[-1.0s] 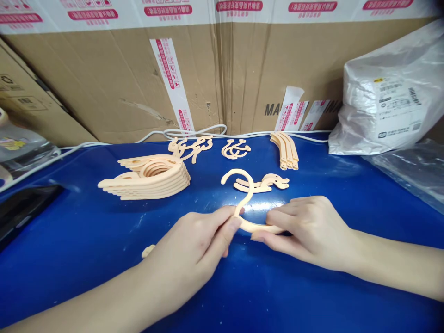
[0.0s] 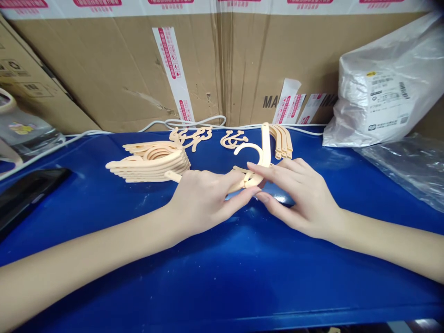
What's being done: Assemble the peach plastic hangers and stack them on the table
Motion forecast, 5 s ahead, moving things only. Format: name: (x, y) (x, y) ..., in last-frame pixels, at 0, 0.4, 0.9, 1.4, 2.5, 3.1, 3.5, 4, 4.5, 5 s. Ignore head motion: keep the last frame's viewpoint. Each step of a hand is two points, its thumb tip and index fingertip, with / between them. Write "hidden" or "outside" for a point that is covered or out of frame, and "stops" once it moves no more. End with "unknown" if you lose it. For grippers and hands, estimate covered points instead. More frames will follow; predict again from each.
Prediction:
peach folding hanger with hook: (251, 178) (267, 179) (273, 171) (277, 169) (266, 170) (280, 160) (279, 163) (280, 156) stops
peach hanger end clip: (248, 172) (248, 172) (248, 172) (248, 172) (221, 165) (236, 160) (236, 169) (235, 172) (233, 173) (232, 180)
peach hanger end clip: (262, 165) (262, 165) (262, 165) (260, 165) (225, 162) hidden hidden hidden hidden (219, 163)
left hand: (251, 188)/(231, 194) (255, 201)/(246, 192) (249, 193)/(248, 190) (250, 195)/(252, 175) (219, 168)/(221, 162) (230, 165)/(228, 163) (236, 172)/(226, 174) (234, 172)/(233, 175) (232, 173)/(232, 179) (245, 185)/(226, 187)
right hand: (260, 192)/(249, 166) (264, 170)/(266, 174) (276, 163)/(275, 166) (286, 160)/(280, 161) (255, 187)/(262, 186) (258, 184)/(259, 178) (258, 185)/(257, 179) (260, 181)/(253, 173) (259, 182)/(252, 174) (259, 185)/(253, 175)

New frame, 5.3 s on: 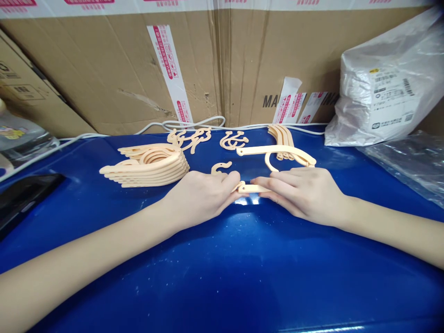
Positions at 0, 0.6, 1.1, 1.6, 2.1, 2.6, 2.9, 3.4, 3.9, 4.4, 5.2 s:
peach folding hanger with hook: (286, 161) (282, 166) (280, 164) (282, 167) (286, 167) (285, 164) (285, 160) (284, 162) (281, 170) (283, 166) (283, 166)
peach hanger end clip: (236, 187) (233, 192) (233, 192) (233, 192) (231, 192) (232, 190) (234, 191) (236, 193) stops
left hand: (247, 192)/(228, 189) (246, 194)/(226, 192) (246, 193)/(227, 191) (248, 195)/(226, 194) (249, 197)/(223, 204) (253, 203)/(225, 202) (249, 203)/(225, 202) (245, 201)/(224, 200) (247, 199)/(223, 195) (244, 196)/(228, 198) (246, 200)/(227, 198)
right hand: (263, 194)/(257, 182) (262, 195)/(254, 185) (264, 193)/(255, 183) (266, 194)/(258, 183) (265, 195)/(259, 183) (260, 199)/(256, 183) (260, 199)/(264, 191) stops

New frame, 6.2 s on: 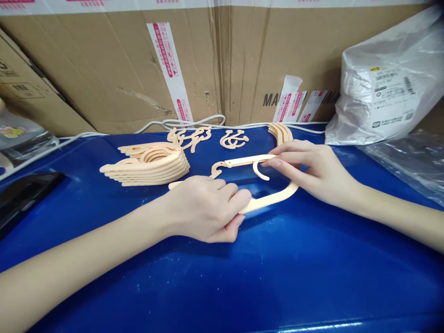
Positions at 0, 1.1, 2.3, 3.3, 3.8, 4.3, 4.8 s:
peach folding hanger with hook: (279, 179) (283, 169) (261, 184) (238, 204) (230, 201) (228, 197) (229, 195)
peach hanger end clip: (208, 197) (236, 189) (237, 175) (244, 174) (246, 181) (242, 174) (241, 174)
left hand: (237, 210)/(230, 208) (238, 190)/(241, 195) (236, 185)/(235, 173) (234, 185)/(225, 191) (236, 187)/(235, 181) (232, 177)/(233, 179) (223, 166)/(218, 165)
right hand: (274, 165)/(266, 170) (284, 150)/(276, 149) (267, 182)/(260, 182) (261, 204)/(247, 196) (258, 215)/(262, 208) (254, 220)/(265, 218) (255, 215)/(272, 218)

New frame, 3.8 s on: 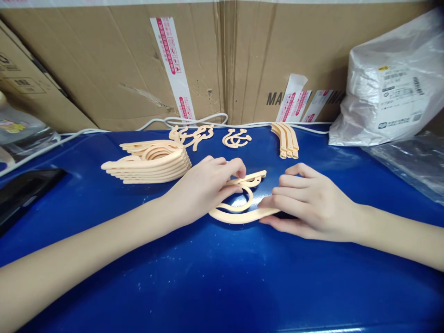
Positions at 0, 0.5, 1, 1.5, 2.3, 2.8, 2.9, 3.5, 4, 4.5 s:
peach hanger end clip: hidden hidden (223, 163) (232, 164) (263, 171) (261, 172) stops
left hand: (241, 186)/(240, 180) (237, 176)/(238, 178) (227, 165)/(222, 163) (228, 163)/(229, 163) (233, 168)/(230, 124) (148, 166)/(157, 136) (148, 167)/(157, 137) (147, 170)/(156, 137) (151, 171)/(161, 139) (152, 167)/(159, 137)
right hand: (264, 216)/(268, 209) (260, 221)/(271, 219) (261, 216)/(278, 219) (261, 216)/(276, 218) (275, 180)/(270, 184) (269, 180)/(274, 189) (269, 180)/(273, 189) stops

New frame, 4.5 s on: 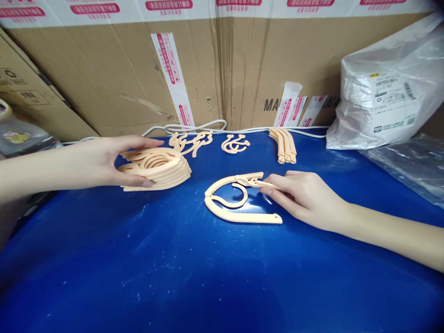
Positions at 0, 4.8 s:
left hand: (151, 176)/(158, 146) (134, 183)/(124, 119)

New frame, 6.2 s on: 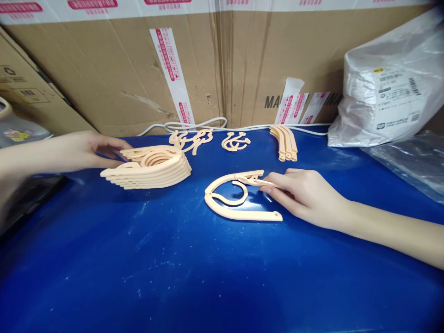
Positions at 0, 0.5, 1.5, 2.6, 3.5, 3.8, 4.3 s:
peach hanger end clip: (258, 181) (259, 181) (259, 181) (269, 160) (268, 165) (277, 177) (278, 167)
right hand: (265, 188)/(267, 195) (266, 188)/(262, 192) (266, 188)/(262, 192) (276, 159)/(287, 182) (274, 158)/(297, 181) (270, 169)/(310, 181) (273, 161)/(284, 178)

